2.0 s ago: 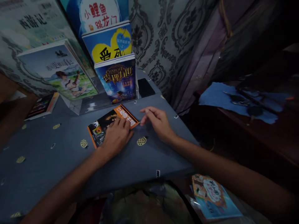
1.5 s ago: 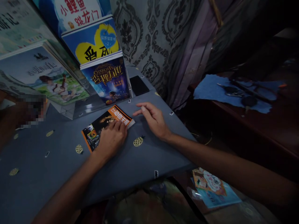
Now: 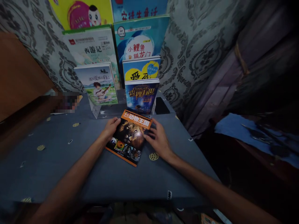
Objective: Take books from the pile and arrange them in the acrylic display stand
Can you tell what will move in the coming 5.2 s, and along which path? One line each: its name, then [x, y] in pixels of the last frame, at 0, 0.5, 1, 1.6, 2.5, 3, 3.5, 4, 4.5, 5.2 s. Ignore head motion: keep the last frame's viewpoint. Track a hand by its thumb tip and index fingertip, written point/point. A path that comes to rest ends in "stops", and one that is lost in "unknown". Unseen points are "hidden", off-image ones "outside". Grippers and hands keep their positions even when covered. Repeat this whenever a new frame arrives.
orange and black book with a lion cover: [129, 137] [134, 133] [129, 124] [129, 125] [129, 127] [123, 122] [97, 123] [90, 109] [100, 99] [98, 95]
left hand: [124, 118]/[121, 123] [121, 116]/[122, 117] [113, 111]/[117, 112] [111, 111]/[116, 115] [111, 112]/[114, 118] [107, 107]/[109, 112] [84, 111]/[91, 116] [77, 105]/[81, 108] [80, 91]/[86, 94] [82, 91]/[85, 92]
right hand: [143, 134]/[148, 120] [144, 121]/[143, 123] [142, 114]/[139, 118] [142, 118]/[137, 115] [140, 121]/[136, 115] [135, 122]/[133, 116] [113, 137]/[103, 129] [107, 120]/[98, 109] [116, 102]/[110, 92] [113, 98]/[108, 92]

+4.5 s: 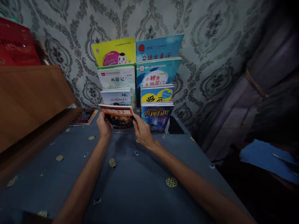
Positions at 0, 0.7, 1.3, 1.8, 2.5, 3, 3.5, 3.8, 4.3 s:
left hand: [103, 110]/[107, 112] [104, 110]/[106, 110] [107, 115]/[107, 113] [107, 115]/[107, 113] [107, 115]/[108, 112] [107, 116]/[108, 112] [108, 117]/[107, 113] [108, 120]/[108, 117] [106, 127]/[107, 121]
right hand: [134, 121]/[128, 113] [131, 117]/[126, 111] [132, 119]/[130, 116] [132, 120]/[130, 117] [132, 122]/[130, 117] [131, 123]/[130, 117] [131, 123]/[130, 116] [132, 124]/[131, 115] [132, 131]/[132, 119]

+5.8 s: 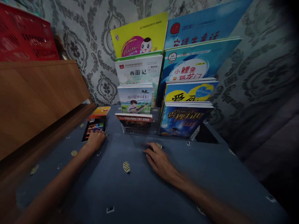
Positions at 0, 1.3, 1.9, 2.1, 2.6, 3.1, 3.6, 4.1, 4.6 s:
black book with colorful pictures and barcode: [95, 128] [154, 169] [181, 175] [178, 174] [173, 173] [174, 173] [177, 175] [185, 178] [196, 182]
left hand: [101, 135]/[102, 135] [132, 156]/[131, 153] [145, 154]/[149, 154] [142, 153]/[149, 153] [140, 152]/[144, 145] [145, 159]/[149, 148] [146, 158]/[149, 150] [147, 158]/[151, 152] [202, 184]/[210, 181]
right hand: [148, 154]/[142, 154] [163, 167]/[154, 163] [153, 187]/[145, 184] [149, 193]/[144, 190] [148, 163]/[144, 157] [148, 158]/[147, 152] [172, 159]/[167, 154] [201, 166]/[192, 160] [202, 167]/[191, 161]

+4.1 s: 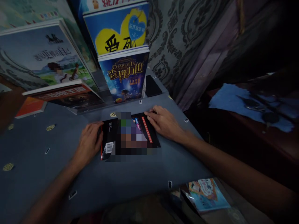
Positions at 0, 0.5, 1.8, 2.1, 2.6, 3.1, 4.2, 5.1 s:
black book with colorful pictures and barcode: [129, 135] [130, 133] [123, 129] [122, 132] [126, 132] [127, 130] [129, 130] [126, 133]
left hand: [102, 131]/[106, 123] [148, 131]/[154, 125] [133, 160]/[130, 163] [122, 147]/[123, 136] [110, 126]/[117, 119] [104, 119]/[111, 111] [109, 119]/[114, 114] [144, 152]/[141, 150]
right hand: [148, 117]/[143, 114] [149, 118]/[142, 115] [152, 141]/[145, 132] [147, 148]/[138, 141] [143, 146]/[136, 143] [113, 146]/[108, 142] [136, 110]/[135, 106] [137, 111]/[137, 110]

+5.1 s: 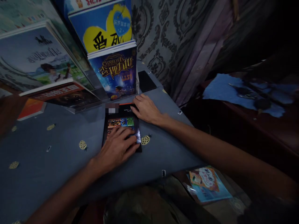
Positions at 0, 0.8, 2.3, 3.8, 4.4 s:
black book with colorful pictures and barcode: [121, 128] [107, 133] [105, 131] [107, 126] [107, 126]
left hand: [138, 144]/[136, 143] [129, 134]/[124, 129] [99, 150]/[99, 138] [112, 148]/[114, 140] [113, 121]/[118, 113]
right hand: [131, 106]/[132, 106] [128, 111]/[134, 119] [126, 114]/[123, 116] [116, 145]/[113, 117] [116, 148]/[116, 115]

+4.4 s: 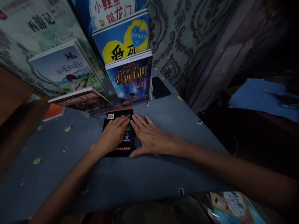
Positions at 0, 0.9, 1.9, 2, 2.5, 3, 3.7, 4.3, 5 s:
black book with colorful pictures and barcode: [119, 132] [120, 133] [108, 138] [104, 139] [95, 139] [91, 129] [86, 105] [87, 104] [78, 93]
left hand: [125, 127]/[130, 120] [112, 127]/[112, 119] [94, 129]/[95, 125] [93, 129]/[93, 125] [79, 134]/[86, 123] [75, 123]/[80, 117] [70, 105]/[71, 98] [73, 105]/[75, 102] [59, 94]/[62, 91]
right hand: [127, 156]/[128, 121] [124, 136]/[126, 112] [118, 133]/[120, 121] [113, 134]/[115, 130] [104, 132]/[110, 132] [101, 123]/[104, 122] [100, 104]/[99, 102] [102, 103]/[103, 104] [97, 92]/[93, 89]

